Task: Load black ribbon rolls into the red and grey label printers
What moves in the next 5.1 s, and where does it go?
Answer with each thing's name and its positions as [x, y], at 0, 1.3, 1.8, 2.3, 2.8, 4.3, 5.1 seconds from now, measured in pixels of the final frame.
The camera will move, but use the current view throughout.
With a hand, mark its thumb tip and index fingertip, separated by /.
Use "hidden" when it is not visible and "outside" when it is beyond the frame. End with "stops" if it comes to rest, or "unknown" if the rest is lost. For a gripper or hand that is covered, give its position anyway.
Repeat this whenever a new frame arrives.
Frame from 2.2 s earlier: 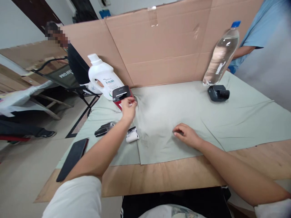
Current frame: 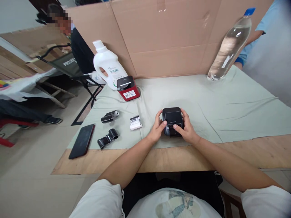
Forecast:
black ribbon roll: hidden hidden hidden [173, 122] [173, 122] [173, 123] [125, 138]
left hand: [167, 121]/[162, 110] [165, 122]/[163, 111] [165, 122]/[164, 112] [166, 123]/[165, 113] [164, 121]/[163, 113] [169, 122]/[173, 120] [129, 134]/[131, 129]
right hand: [174, 125]/[180, 109] [183, 116]/[181, 111] [181, 124]/[177, 110] [183, 115]/[180, 115] [176, 123]/[175, 109] [178, 117]/[175, 114] [177, 118]/[175, 115]

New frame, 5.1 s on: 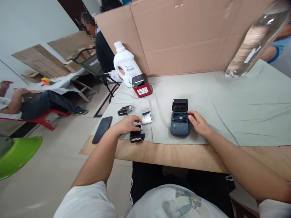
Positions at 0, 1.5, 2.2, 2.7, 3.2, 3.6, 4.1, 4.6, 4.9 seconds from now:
white and black ribbon roll: [147, 117] [179, 117] [179, 117] [180, 118] [179, 119] [181, 118] [179, 119] hidden hidden
left hand: [141, 127]/[142, 122] [178, 117]/[180, 114] [173, 120]/[180, 113] [176, 120]/[177, 115] [174, 122]/[178, 117] [178, 121]/[179, 121] [172, 113]/[175, 107] [171, 111]/[175, 108] [176, 116]/[175, 110]
right hand: [188, 115]/[186, 113] [186, 124]/[182, 124] [187, 123]/[183, 123] [188, 124]/[185, 122] [186, 124]/[182, 123] [185, 124]/[183, 120] [183, 126]/[181, 126] [182, 130]/[181, 130] [186, 119]/[187, 115]

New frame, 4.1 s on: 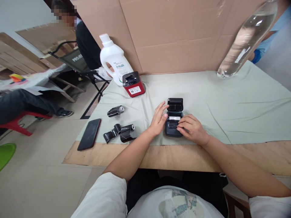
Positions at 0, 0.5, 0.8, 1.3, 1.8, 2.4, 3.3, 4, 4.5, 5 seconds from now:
grey label printer: [174, 120] [174, 123] [174, 124] [176, 125] [176, 125] [176, 124] [176, 123] [215, 82] [232, 82] [234, 84]
left hand: [167, 115]/[170, 108] [166, 112]/[170, 109] [171, 117]/[170, 110] [173, 121]/[172, 110] [172, 120]/[171, 111] [172, 120]/[171, 111] [172, 118]/[170, 110] [177, 121]/[173, 120] [179, 136]/[180, 130] [142, 77]/[131, 74]
right hand: [178, 128]/[177, 128] [177, 131]/[177, 131] [181, 120]/[183, 115] [181, 123]/[182, 112] [180, 124]/[180, 111] [180, 125]/[177, 120] [174, 131]/[177, 120] [209, 90]/[217, 80] [220, 92]/[229, 82] [218, 106]/[225, 100]

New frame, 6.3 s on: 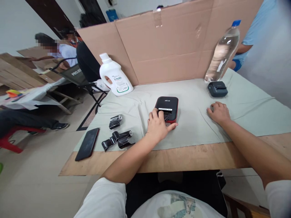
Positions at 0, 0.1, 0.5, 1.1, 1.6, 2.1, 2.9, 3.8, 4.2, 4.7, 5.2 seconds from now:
red label printer: [167, 111] [167, 113] [166, 113] [171, 114] stops
black ribbon roll: hidden hidden hidden hidden hidden hidden hidden [172, 119] [172, 114] [129, 128] [131, 125]
left hand: [175, 122]/[164, 114] [163, 113]/[157, 111] [149, 109]/[157, 104] [156, 116]/[158, 108] [161, 117]/[158, 106] [160, 118]/[161, 107] [161, 119]/[158, 101] [170, 116]/[171, 113] [170, 112]/[171, 107] [132, 120]/[135, 115] [117, 122]/[120, 117]
right hand: [208, 109]/[211, 106] [204, 108]/[206, 105] [176, 119]/[176, 109] [174, 126]/[179, 108] [172, 130]/[173, 118] [174, 127]/[173, 121] [173, 130]/[172, 121] [174, 129]/[178, 115] [175, 129]/[180, 114] [172, 130]/[176, 115] [172, 130]/[176, 115]

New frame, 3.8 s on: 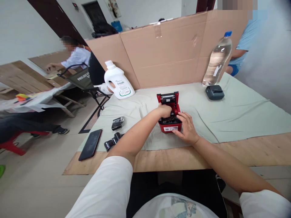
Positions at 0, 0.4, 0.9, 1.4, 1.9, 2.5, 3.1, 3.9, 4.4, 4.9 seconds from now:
black ribbon roll: [169, 118] [169, 113] [133, 125] [134, 123] stops
black ribbon roll: [118, 123] [118, 123] [118, 123] [117, 123] [129, 107] [171, 113] [172, 113] [169, 116] hidden hidden
left hand: [169, 117]/[170, 115] [169, 113]/[170, 108] [133, 122]/[136, 117] [119, 124]/[122, 119] [130, 112]/[132, 108] [169, 114]/[173, 109] [171, 115]/[173, 110] [161, 110]/[164, 103] [163, 122]/[164, 113] [164, 121]/[164, 113]
right hand: [172, 130]/[176, 116] [174, 130]/[178, 115] [171, 131]/[174, 116] [171, 130]/[174, 116] [171, 129]/[174, 116] [173, 132]/[173, 129] [173, 131]/[171, 126] [173, 134]/[170, 131] [173, 130]/[178, 114] [174, 128]/[177, 112]

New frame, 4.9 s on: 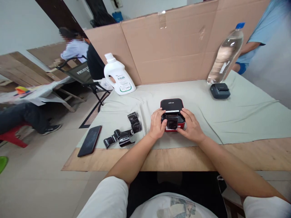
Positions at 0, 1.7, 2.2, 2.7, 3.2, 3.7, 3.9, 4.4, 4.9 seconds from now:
red label printer: [173, 114] [170, 111] [131, 92] stops
grey label printer: [220, 91] [220, 91] [220, 91] [220, 91] [221, 90] [213, 90] [194, 96] [168, 122] [173, 125]
left hand: [166, 120]/[166, 111] [159, 109]/[161, 106] [123, 90]/[128, 90] unknown
right hand: [177, 127]/[180, 111] [175, 130]/[179, 112] [176, 130]/[175, 116] [176, 132]/[173, 123] [202, 96]/[207, 91] [208, 94]/[219, 88] [194, 101]/[200, 92] [173, 129]/[175, 115] [175, 126]/[181, 113]

